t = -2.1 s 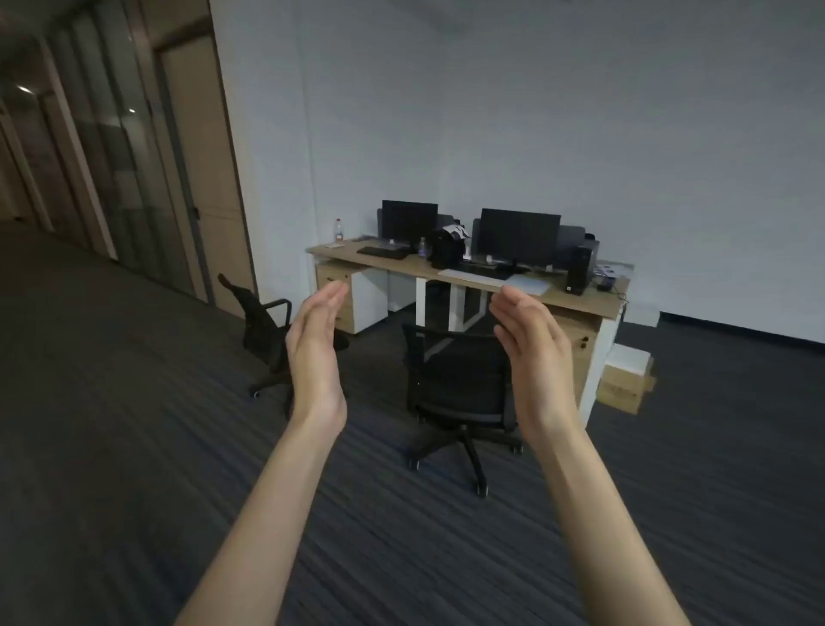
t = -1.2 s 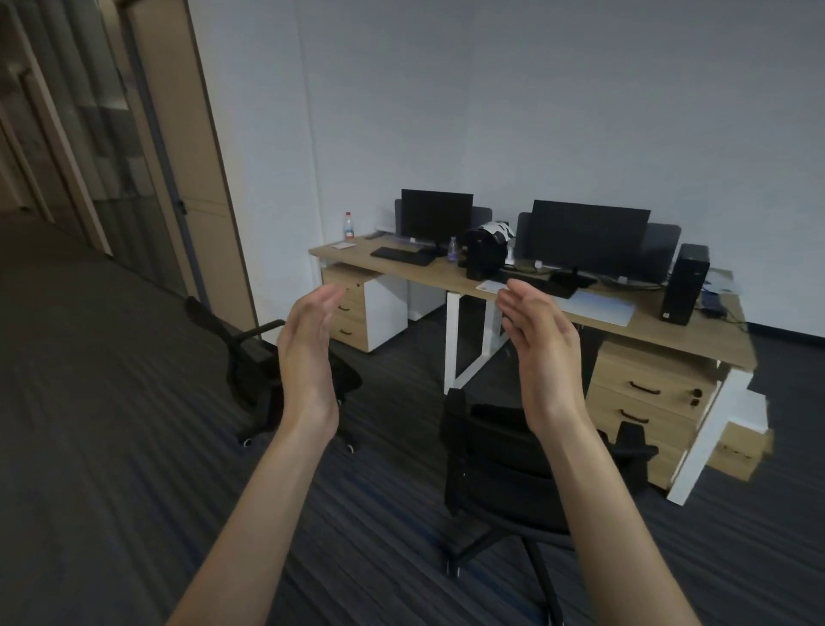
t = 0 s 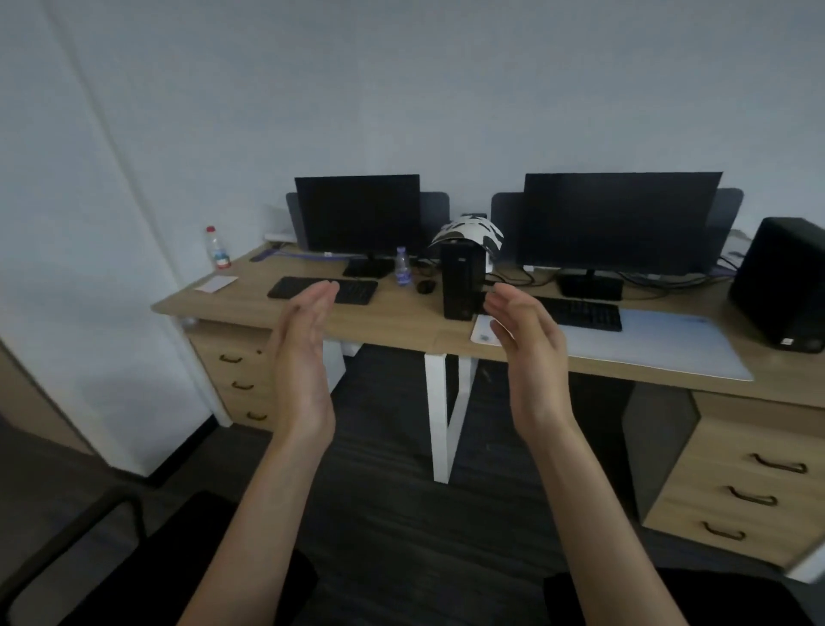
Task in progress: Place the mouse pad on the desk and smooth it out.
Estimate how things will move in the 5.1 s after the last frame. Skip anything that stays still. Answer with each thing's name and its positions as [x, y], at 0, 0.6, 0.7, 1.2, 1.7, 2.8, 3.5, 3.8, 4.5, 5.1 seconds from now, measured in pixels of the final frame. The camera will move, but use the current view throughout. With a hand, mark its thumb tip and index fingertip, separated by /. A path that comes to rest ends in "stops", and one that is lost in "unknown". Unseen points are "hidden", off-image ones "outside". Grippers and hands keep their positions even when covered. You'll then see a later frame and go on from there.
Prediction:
panda mouse pad: [468, 231] [468, 231] [468, 231] [468, 231] [465, 240] [425, 214] [383, 250] [395, 284] [400, 304] [400, 307]
left hand: [313, 296]/[336, 274] [403, 198]/[412, 190] [409, 193]/[417, 185] [429, 200]/[432, 195] [436, 227]/[440, 224] [389, 202]/[387, 194] [353, 240]/[353, 231] [366, 276]/[367, 271] [371, 301]/[373, 294] [373, 305]/[380, 300]
right hand: [503, 299]/[488, 281] [488, 202]/[482, 193] [489, 199]/[483, 191] [495, 207]/[490, 200] [490, 231]/[485, 231] [459, 198]/[466, 192] [415, 244]/[422, 237] [425, 282]/[431, 275] [431, 305]/[436, 299] [427, 315]/[434, 306]

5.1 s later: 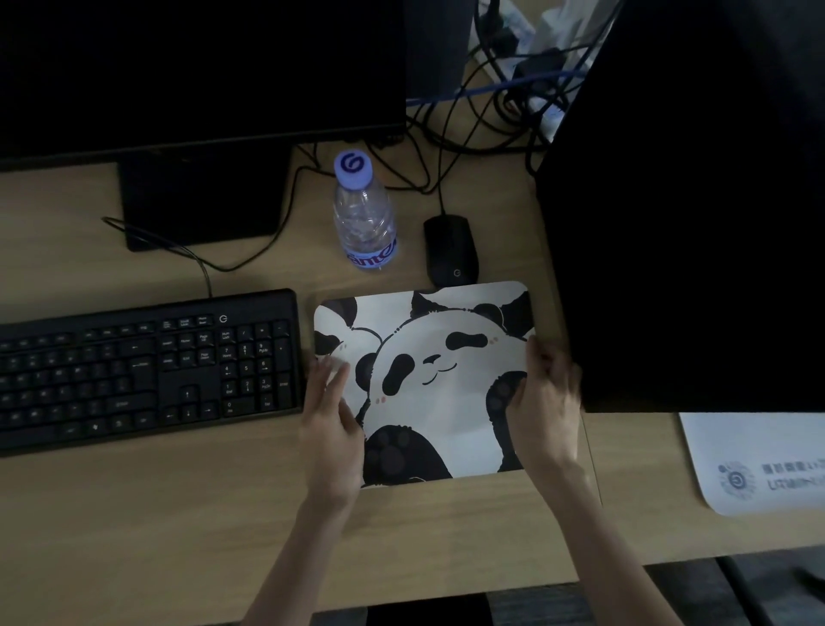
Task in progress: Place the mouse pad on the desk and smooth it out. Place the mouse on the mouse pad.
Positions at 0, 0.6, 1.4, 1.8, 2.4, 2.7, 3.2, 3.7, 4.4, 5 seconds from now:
black wired mouse: [450, 250] [450, 250] [450, 250] [450, 250] [450, 250] [450, 250] [450, 250] [446, 241] [446, 313] [427, 376]
left hand: [332, 400]/[345, 364] [404, 343]/[405, 291] [388, 351]/[354, 296] [374, 407]/[341, 353] [354, 474]/[344, 436] [357, 482]/[349, 443] [419, 285]/[431, 275] [442, 275]/[457, 259] [428, 352]/[444, 349] [410, 415]/[428, 405]
right hand: [531, 403]/[531, 351] [417, 343]/[420, 292] [452, 340]/[488, 288] [491, 389]/[531, 343] [531, 483]/[550, 431] [527, 478]/[546, 429] [466, 235]/[476, 197] [434, 224]/[442, 195] [441, 284]/[448, 252] [432, 345]/[423, 314]

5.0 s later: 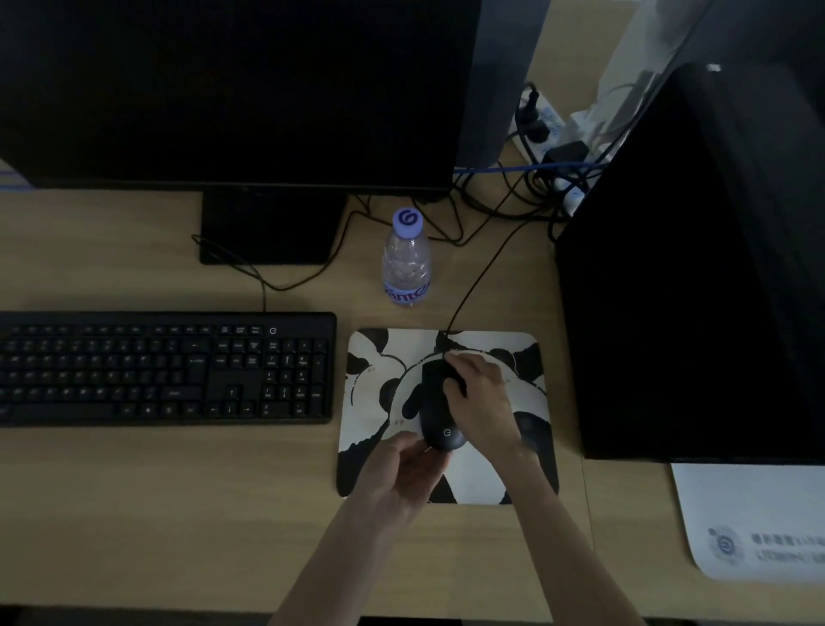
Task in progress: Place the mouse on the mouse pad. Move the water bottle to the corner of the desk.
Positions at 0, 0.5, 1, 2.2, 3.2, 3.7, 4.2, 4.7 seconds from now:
small water bottle with purple cap: [406, 259] [406, 259] [406, 260] [217, 177] hidden outside outside outside
left hand: [426, 435]/[442, 429] [378, 407]/[383, 407] [421, 285]/[393, 228] [250, 244]/[184, 131] unknown
right hand: [451, 376]/[446, 348] [453, 333]/[453, 306] [406, 277]/[428, 221] [202, 229]/[211, 92] unknown

